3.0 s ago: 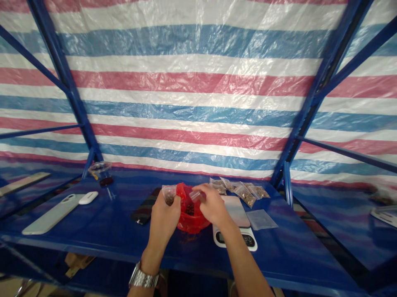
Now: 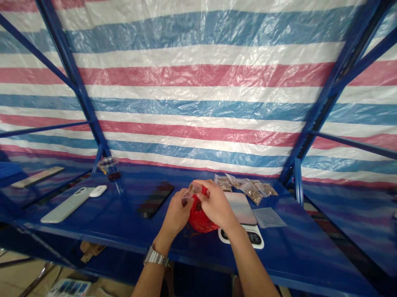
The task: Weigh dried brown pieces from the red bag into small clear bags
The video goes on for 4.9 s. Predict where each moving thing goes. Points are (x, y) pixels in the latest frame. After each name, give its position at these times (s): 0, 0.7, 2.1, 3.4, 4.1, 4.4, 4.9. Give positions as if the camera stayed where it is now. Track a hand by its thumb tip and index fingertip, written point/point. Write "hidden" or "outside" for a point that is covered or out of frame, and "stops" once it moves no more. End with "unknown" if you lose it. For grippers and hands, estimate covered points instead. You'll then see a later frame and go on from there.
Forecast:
small clear plastic cup: (196, 189) (189, 196) (204, 203) (189, 194) (201, 204) stops
red plastic bag: (200, 214) (200, 214) (200, 206) (200, 218) (201, 210) (201, 207) (201, 206)
left hand: (194, 197)/(195, 194) (190, 199)/(190, 197) (191, 209)/(189, 208) (194, 198)/(191, 194) unknown
right hand: (200, 195)/(191, 184) (198, 198)/(181, 191) (212, 206)/(200, 200) (195, 196)/(180, 190) (206, 209)/(194, 202) (206, 208)/(194, 201) (209, 206)/(197, 200)

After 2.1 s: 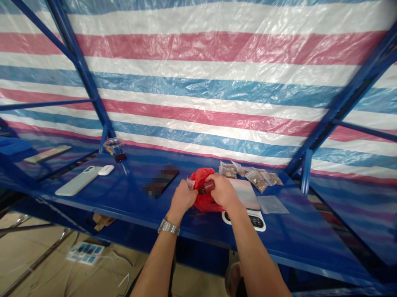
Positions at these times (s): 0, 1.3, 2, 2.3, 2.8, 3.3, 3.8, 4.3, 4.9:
small clear plastic cup: (208, 186) (196, 177) (207, 187) (208, 185) (208, 185) (206, 184) (209, 185) stops
red plastic bag: (205, 190) (205, 200) (206, 193) (207, 190) (206, 190) (207, 189) (210, 190) stops
left hand: (196, 191)/(194, 190) (199, 182)/(197, 178) unknown
right hand: (217, 190)/(205, 184) (202, 179)/(187, 173) (212, 192)/(200, 186) (211, 192)/(199, 184) (214, 190)/(202, 184) (209, 189)/(201, 182) (212, 189)/(206, 183) (213, 190)/(206, 189) (210, 189)/(207, 185)

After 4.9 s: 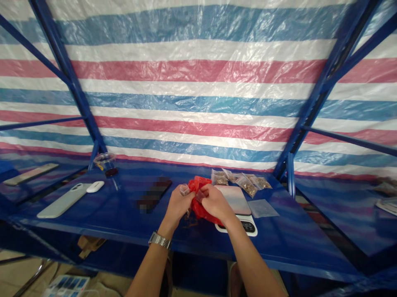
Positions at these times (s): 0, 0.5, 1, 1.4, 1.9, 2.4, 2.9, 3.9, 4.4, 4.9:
small clear bag of dried brown pieces: (184, 190) (181, 188) (177, 186) (183, 183) (199, 188) (211, 198) (188, 185) (233, 192) (231, 200) (231, 200)
small clear plastic cup: (201, 194) (207, 191) (211, 188) (213, 178) (204, 184) (257, 184) (278, 204) stops
red plastic bag: (202, 200) (201, 198) (200, 197) (191, 187) stops
right hand: (202, 198)/(199, 194) (207, 197)/(204, 191) (208, 188)/(208, 188) (215, 185)/(211, 174) (214, 188)/(196, 178) (259, 189)/(258, 182) (286, 212)/(285, 204) (230, 199)/(227, 185) (240, 195)/(240, 183) (253, 189)/(250, 184)

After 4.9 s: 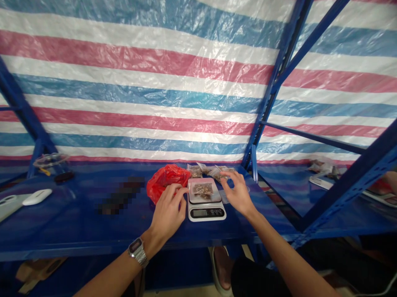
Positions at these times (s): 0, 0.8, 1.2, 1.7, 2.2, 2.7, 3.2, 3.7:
small clear bag of dried brown pieces: (203, 191) (200, 188) (178, 184) (171, 188) (175, 186) (175, 186) (184, 178) (208, 178)
left hand: (181, 196)/(189, 192) (173, 195)/(177, 188) (169, 206)/(175, 199) (169, 210)/(175, 202) (175, 201)/(176, 197) (166, 194)/(170, 183) (175, 180)/(176, 179) (189, 181)/(190, 178)
right hand: (222, 178)/(219, 174) (197, 192)/(196, 180) (177, 187)/(174, 180) (172, 188)/(165, 182) (177, 188)/(168, 179) (175, 187)/(165, 179) (183, 183)/(181, 170) (204, 183)/(202, 174)

